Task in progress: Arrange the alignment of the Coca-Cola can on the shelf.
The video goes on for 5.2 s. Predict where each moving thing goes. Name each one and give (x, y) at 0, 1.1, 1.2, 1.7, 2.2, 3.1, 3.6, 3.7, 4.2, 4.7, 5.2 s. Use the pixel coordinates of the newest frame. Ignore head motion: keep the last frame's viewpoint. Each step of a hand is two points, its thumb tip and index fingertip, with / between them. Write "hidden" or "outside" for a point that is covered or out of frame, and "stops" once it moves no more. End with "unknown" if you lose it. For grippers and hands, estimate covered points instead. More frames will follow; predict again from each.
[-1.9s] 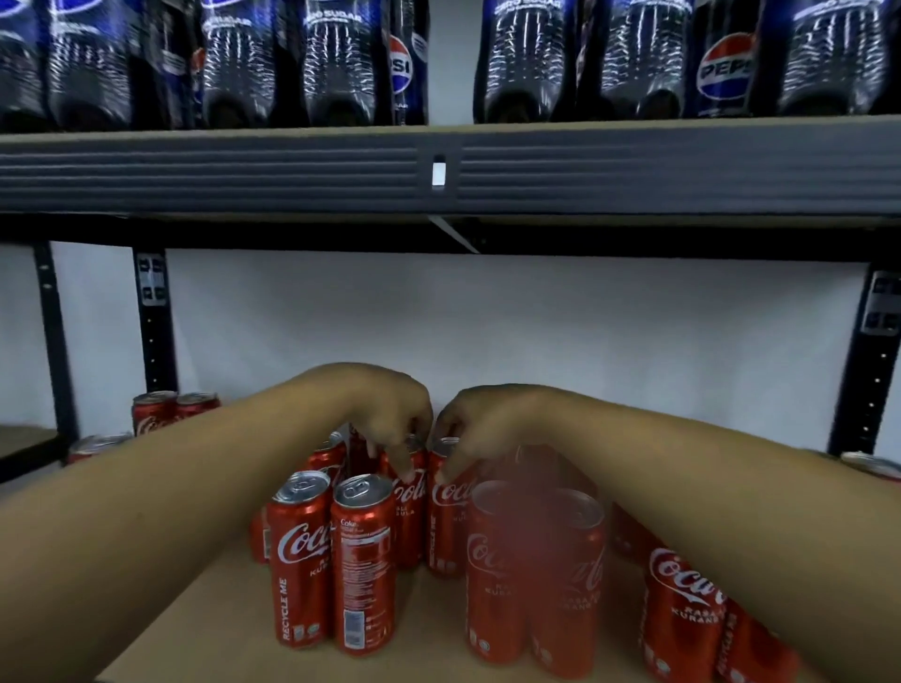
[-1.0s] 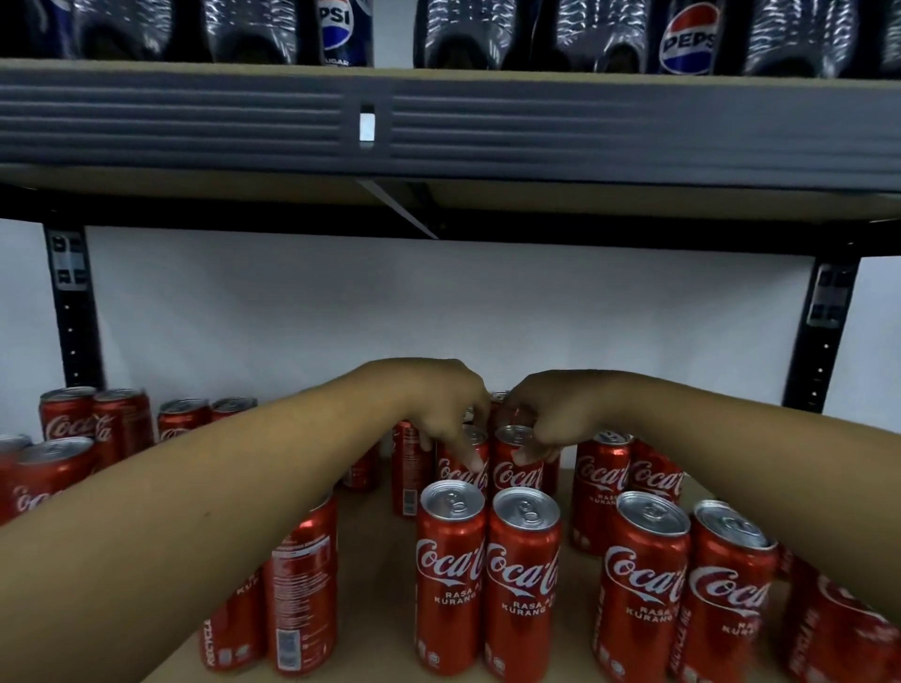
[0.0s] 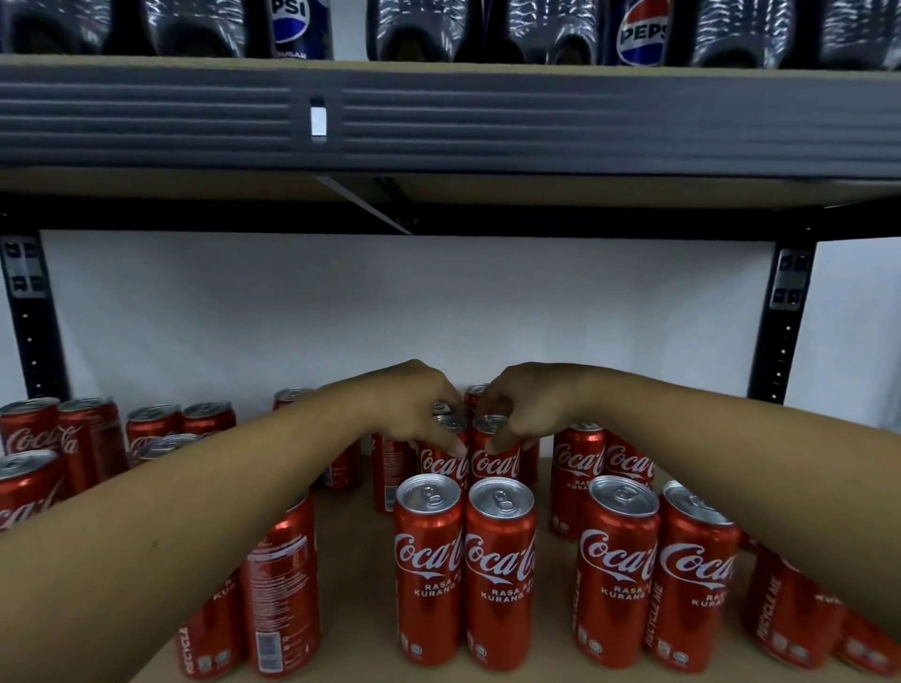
red Coca-Cola can: (494, 453) hidden hidden hidden hidden (467, 457) stops
red Coca-Cola can: (210, 629) (210, 629) (210, 629) (210, 629) (183, 585) (179, 594) (201, 584) (203, 587) (215, 581) (224, 578) (238, 573)
red Coca-Cola can: (282, 589) (282, 589) (282, 589) (282, 589) (271, 576) (285, 572) (295, 572) (295, 575) (304, 571) stops
left hand: (469, 450)/(469, 420) outside outside (117, 616)/(169, 489) (211, 557)/(230, 494) (201, 630)/(197, 523) (188, 652)/(196, 577) (190, 649)/(187, 577) (193, 635)/(213, 559) (201, 649)/(215, 572) (206, 639)/(222, 581)
right hand: (486, 444)/(476, 414) outside/(302, 656) outside (260, 566)/(258, 458) (256, 525)/(253, 483) (233, 593)/(307, 495) (237, 641)/(319, 557) (233, 645)/(324, 561) (252, 633)/(310, 564) (264, 647)/(332, 566) (275, 647)/(327, 567)

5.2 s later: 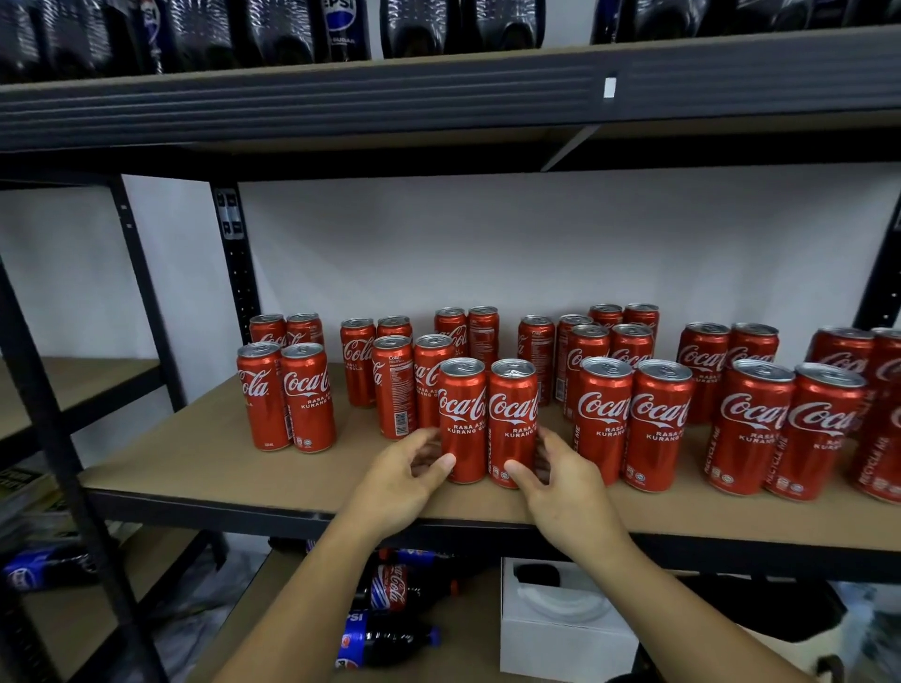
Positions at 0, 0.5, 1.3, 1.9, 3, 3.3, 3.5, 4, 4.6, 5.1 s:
red Coca-Cola can: (394, 386) (394, 386) (394, 386) (400, 384) (464, 351) (467, 350) (467, 351) (467, 352) (472, 353) (477, 348)
red Coca-Cola can: (432, 365) (432, 365) (432, 365) (442, 373) (520, 348) stops
left hand: (452, 458)/(447, 428) (464, 467)/(452, 432) (452, 457)/(438, 415) (398, 344)/(400, 317) (505, 348)/(476, 338) (492, 348)/(487, 332) (505, 350)/(468, 334) (490, 344)/(482, 324) (494, 342)/(492, 320) (555, 308)/(553, 295)
right hand: (507, 459)/(525, 419) (509, 462)/(525, 420) (527, 463)/(540, 413) (463, 325)/(455, 305) (524, 339)/(493, 309) (514, 341)/(493, 307) (514, 341)/(494, 309) (513, 341)/(499, 315) (509, 336)/(507, 317) (571, 311)/(571, 304)

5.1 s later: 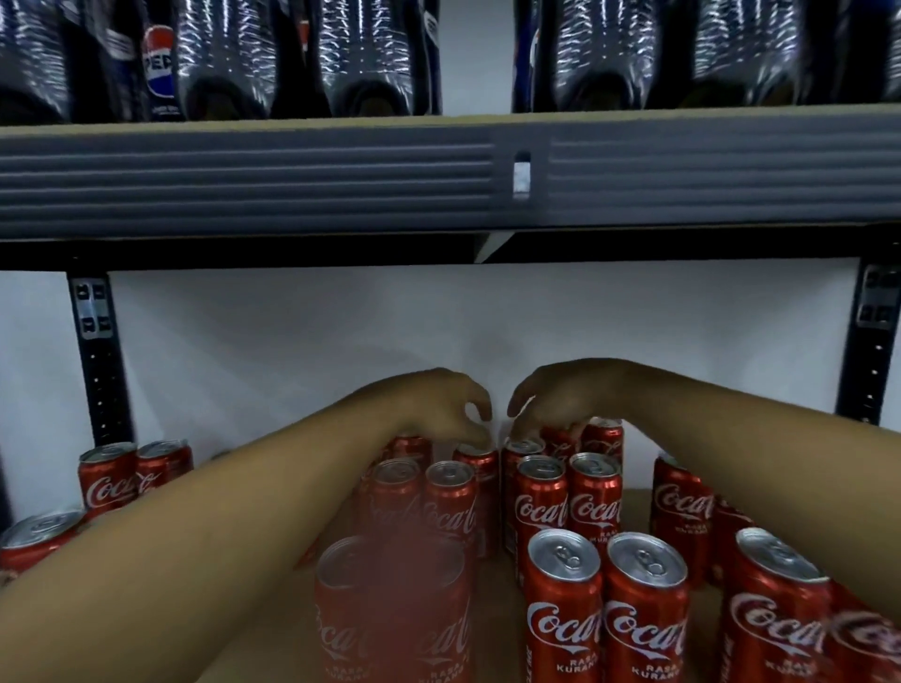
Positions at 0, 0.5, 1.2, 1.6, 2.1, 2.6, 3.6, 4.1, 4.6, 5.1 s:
red Coca-Cola can: (480, 490) (481, 481) (461, 415) (213, 524) outside outside outside (137, 651) (145, 654) (147, 655)
red Coca-Cola can: (518, 472) (523, 458) (532, 398) (397, 538) outside outside outside (199, 667) stops
left hand: (495, 438)/(493, 414) (491, 448)/(491, 419) (492, 443)/(485, 368) (256, 597)/(259, 392) outside (10, 679)/(45, 557) outside/(83, 647) outside/(121, 675) outside outside/(128, 658)
right hand: (515, 441)/(516, 425) (505, 449)/(526, 442) (546, 385)/(543, 347) (413, 482)/(433, 388) outside/(102, 617) (81, 648)/(158, 535) outside/(206, 612) outside/(229, 638) outside/(237, 639) outside/(238, 644)

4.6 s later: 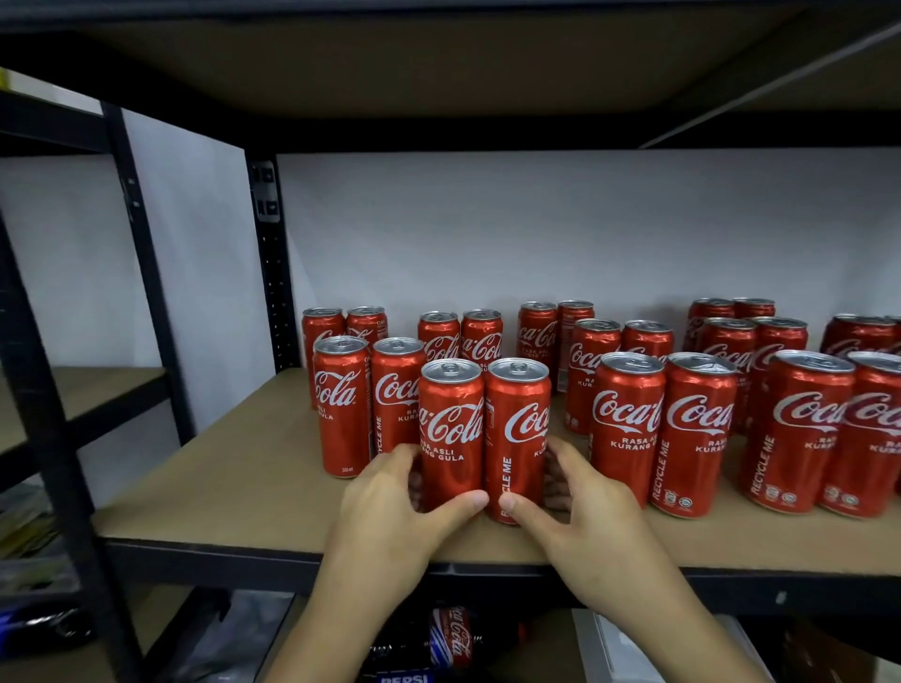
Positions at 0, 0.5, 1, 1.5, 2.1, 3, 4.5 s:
left hand: (488, 497)/(443, 455) (482, 495)/(439, 437) (466, 504)/(440, 460) (460, 510)/(445, 459) (467, 508)/(444, 464) (472, 503)/(447, 455) (406, 342)/(408, 312)
right hand: (500, 497)/(525, 426) (503, 498)/(527, 429) (507, 500)/(526, 435) (504, 501)/(527, 441) (507, 503)/(530, 444) (511, 501)/(540, 439) (504, 351)/(481, 308)

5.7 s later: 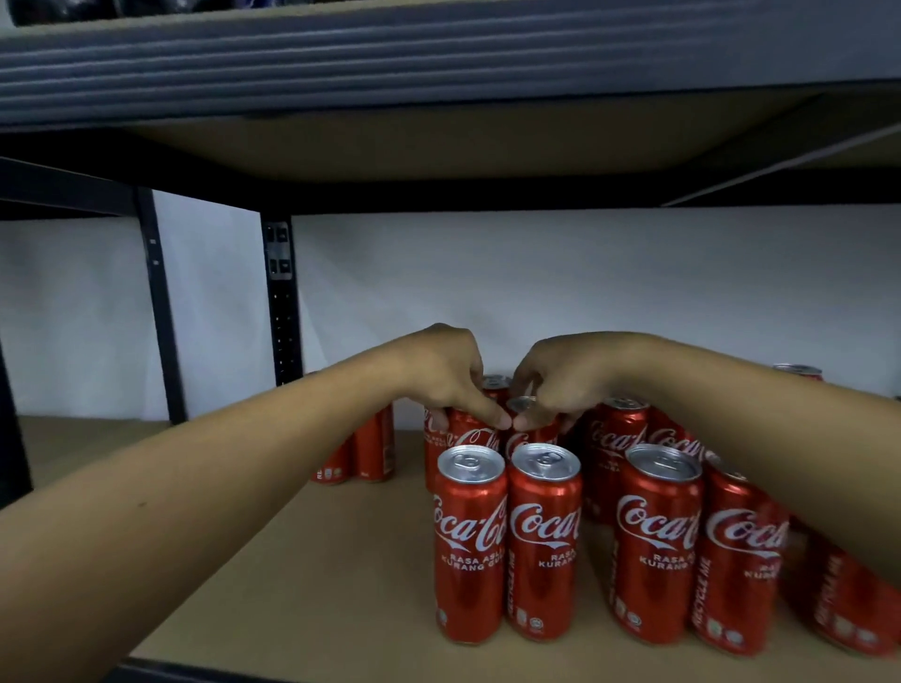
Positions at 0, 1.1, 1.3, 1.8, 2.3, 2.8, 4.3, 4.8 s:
red Coca-Cola can: (438, 444) (438, 444) (438, 444) (438, 444) (429, 433) (387, 447) (260, 520) (266, 528)
red Coca-Cola can: (494, 390) (494, 390) (494, 390) (494, 390) (502, 398) (460, 436) (366, 497) (365, 516)
left hand: (512, 423)/(474, 410) (504, 420)/(492, 398) (500, 419)/(498, 390) (462, 372)/(476, 348) (445, 407)/(455, 380) (421, 413)/(404, 395) (273, 577)/(282, 506) (269, 599)/(276, 525)
right hand: (514, 423)/(514, 402) (533, 427)/(509, 393) (527, 426)/(508, 393) (505, 379)/(497, 363) (475, 399)/(480, 389) (433, 395)/(441, 390) (286, 551)/(358, 459) (305, 579)/(349, 495)

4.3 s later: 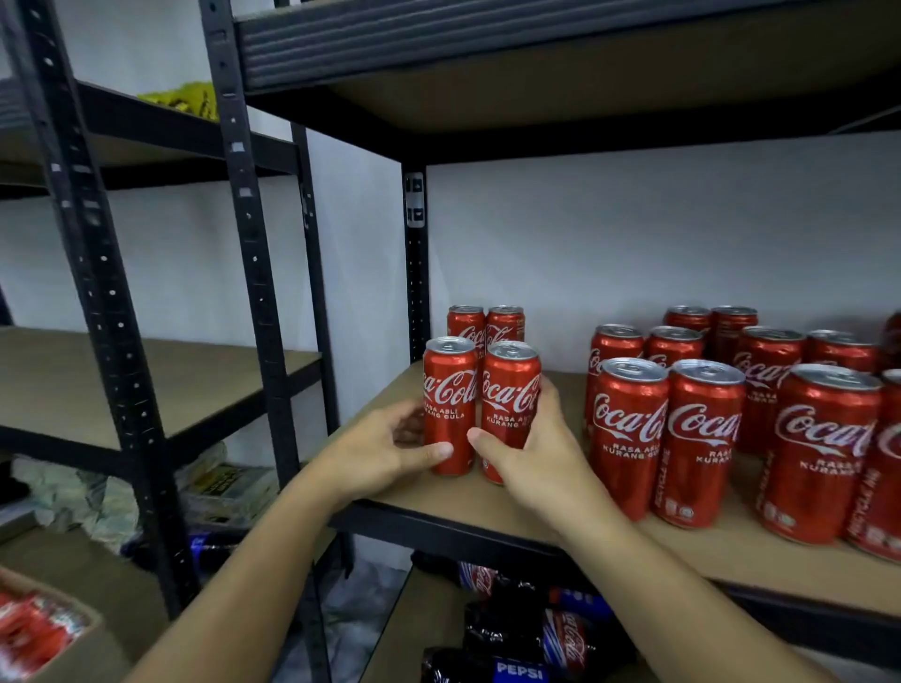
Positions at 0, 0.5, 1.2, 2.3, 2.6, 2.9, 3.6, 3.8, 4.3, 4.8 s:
red Coca-Cola can: (449, 406) (452, 415) (468, 424) (467, 425) (458, 415) stops
red Coca-Cola can: (508, 411) (508, 425) (528, 434) (527, 433) (513, 420) stops
red Coca-Cola can: (687, 318) (687, 318) (687, 318) (687, 318) (687, 318) (687, 318) (687, 318) (687, 318) (686, 337) (689, 255)
red Coca-Cola can: (732, 328) (732, 328) (732, 328) (732, 328) (732, 328) (732, 328) (732, 328) (732, 328) (732, 330) (737, 262)
left hand: (457, 452)/(450, 406) (454, 468)/(445, 420) (459, 478)/(469, 440) (470, 490)/(462, 429) (466, 481)/(455, 389) (476, 428)/(481, 339) (712, 295)/(716, 273) (720, 299)/(714, 281) (705, 330)/(680, 321) (711, 247)/(711, 220)
right hand: (470, 432)/(519, 369) (485, 455)/(516, 395) (509, 466)/(536, 405) (511, 475)/(534, 412) (527, 490)/(542, 418) (601, 480)/(579, 401) (769, 297)/(749, 278) (745, 298)/(735, 286) (724, 326)/(727, 321) (730, 218)/(739, 211)

